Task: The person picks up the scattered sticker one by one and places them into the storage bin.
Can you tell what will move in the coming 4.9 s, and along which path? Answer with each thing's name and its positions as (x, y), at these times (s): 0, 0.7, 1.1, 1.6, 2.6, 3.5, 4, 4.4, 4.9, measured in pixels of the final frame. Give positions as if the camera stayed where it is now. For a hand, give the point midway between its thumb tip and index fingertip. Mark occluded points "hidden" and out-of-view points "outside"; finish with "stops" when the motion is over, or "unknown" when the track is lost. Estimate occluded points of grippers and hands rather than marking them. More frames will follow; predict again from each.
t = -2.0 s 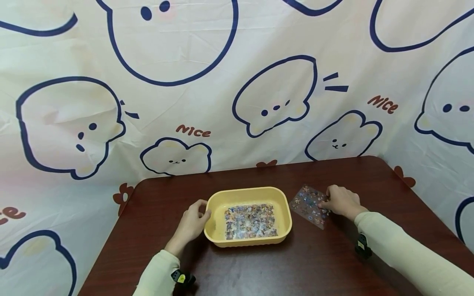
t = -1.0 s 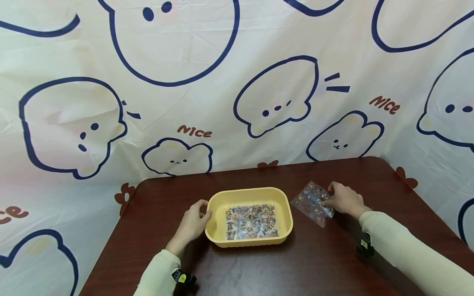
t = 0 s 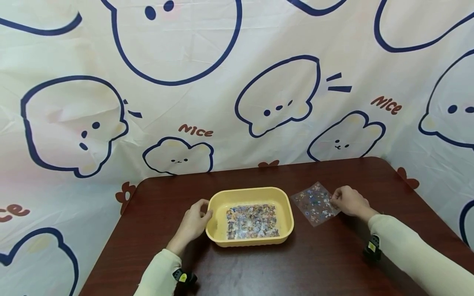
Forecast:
clear cartoon sticker sheet: (316, 204) (318, 200) (319, 197) (320, 194) (316, 186) (308, 189) (303, 193) (299, 194) (294, 195)
right hand: (328, 202) (330, 199) (331, 198) (334, 195) (331, 187) (323, 191) (317, 193) (312, 195) (307, 197)

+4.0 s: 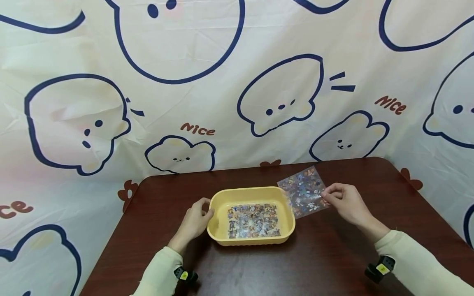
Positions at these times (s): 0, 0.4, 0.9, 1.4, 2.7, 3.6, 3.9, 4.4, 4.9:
clear cartoon sticker sheet: (304, 192) (300, 193) (296, 195) (291, 199) (278, 203) (270, 205) (267, 206) (262, 210) (260, 213)
right hand: (319, 193) (314, 195) (309, 197) (304, 200) (289, 204) (281, 205) (279, 206) (277, 209) (274, 212)

